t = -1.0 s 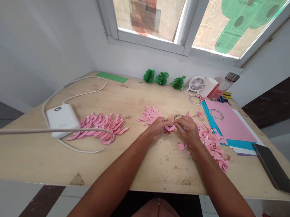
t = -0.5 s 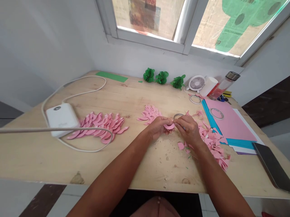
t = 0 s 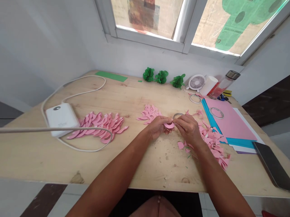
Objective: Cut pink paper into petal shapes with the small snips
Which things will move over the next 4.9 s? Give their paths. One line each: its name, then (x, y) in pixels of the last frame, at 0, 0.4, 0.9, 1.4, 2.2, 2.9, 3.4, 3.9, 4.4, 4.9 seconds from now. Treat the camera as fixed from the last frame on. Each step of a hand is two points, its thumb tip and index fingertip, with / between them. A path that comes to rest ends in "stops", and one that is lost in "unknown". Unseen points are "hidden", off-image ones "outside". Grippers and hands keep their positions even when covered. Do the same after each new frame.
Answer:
pink paper petal piece on wire: (169, 125) (169, 126) (169, 126) (169, 126) (170, 122) (175, 118) stops

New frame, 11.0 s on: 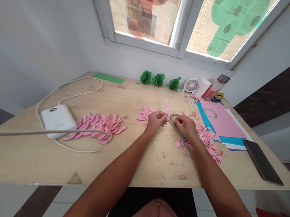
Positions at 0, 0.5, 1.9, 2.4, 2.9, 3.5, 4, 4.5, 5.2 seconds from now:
pink paper petal piece on wire: (168, 109) (169, 110) (170, 110) (168, 110) (169, 110) (168, 110) (169, 110) (172, 110) (176, 113)
left hand: (169, 116)/(168, 117) (169, 117)/(169, 118) (170, 118)/(169, 119) (168, 118)/(168, 117) (169, 119)/(169, 118) (168, 118)/(168, 116) (170, 119)/(173, 118) (175, 123)/(177, 119) (175, 122)/(175, 122)
right hand: (177, 121)/(176, 123) (172, 127)/(173, 127) (194, 122)/(193, 123) (189, 122)/(185, 121) (189, 122)/(186, 122) (187, 119)/(184, 118) (184, 119)/(181, 118) (181, 121)/(178, 120) (179, 121)/(178, 121)

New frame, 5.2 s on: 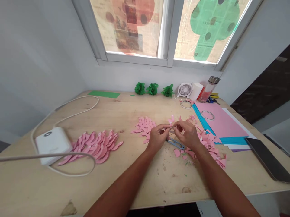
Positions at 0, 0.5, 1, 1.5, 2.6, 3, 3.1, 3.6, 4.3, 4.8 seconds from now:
pink paper petal piece on wire: (171, 121) (164, 116) (162, 113) (165, 114) (166, 121) (168, 123) stops
coil of thin silver wire: (171, 130) (168, 125) (167, 123) (167, 124) (166, 127) (166, 129) (167, 130) stops
small snips with blue-grey handle: (175, 143) (175, 143) (169, 139) (169, 140) (173, 123) (172, 126) (172, 126) (172, 126) (173, 126) (175, 126)
left hand: (171, 129)/(172, 129) (165, 124)/(164, 121) (164, 124)/(163, 118) (164, 123)/(163, 120) (164, 124)/(164, 124) (166, 125)/(166, 126) stops
right hand: (176, 128)/(174, 128) (175, 130)/(174, 131) (171, 142)/(170, 138) (173, 141)/(169, 140) (175, 124)/(170, 128) (173, 126)/(170, 131) (173, 126)/(170, 132) (172, 126)/(170, 131) stops

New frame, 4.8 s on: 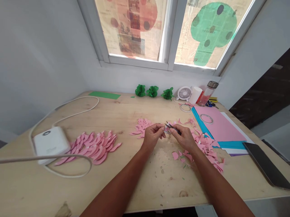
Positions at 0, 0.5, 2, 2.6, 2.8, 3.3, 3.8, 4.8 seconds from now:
small snips with blue-grey handle: (174, 128) (174, 129) (173, 128) (172, 129) (172, 128) (172, 129) (173, 129) (179, 124)
right hand: (170, 130)/(170, 132) (170, 130)/(169, 132) (169, 130)/(169, 132) (170, 131)/(170, 134) (169, 131)/(169, 134) (169, 130)/(169, 133) (170, 130)/(170, 134) (176, 126)/(177, 129)

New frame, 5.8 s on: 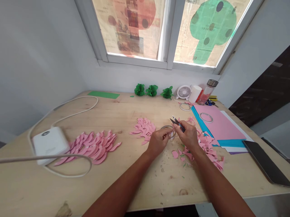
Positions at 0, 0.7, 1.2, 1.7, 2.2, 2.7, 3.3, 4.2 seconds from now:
pink paper petal piece on wire: hidden (167, 129) (167, 120) (166, 123) (166, 121) (169, 125) (168, 124) (161, 121)
small snips with blue-grey handle: (178, 124) (178, 124) (174, 128) (172, 129) stops
left hand: (169, 135)/(175, 133) (167, 132)/(169, 124) (162, 128)/(163, 125) (161, 127)/(164, 124) (162, 126)/(163, 125) (165, 129)/(164, 130) (164, 130)/(163, 130) (159, 125)/(158, 124)
right hand: (174, 125)/(177, 129) (174, 126)/(176, 128) (170, 130)/(173, 130) (169, 131)/(172, 130) (168, 132)/(171, 131) (167, 133)/(170, 132) (166, 133)/(170, 133) (169, 134)/(172, 134)

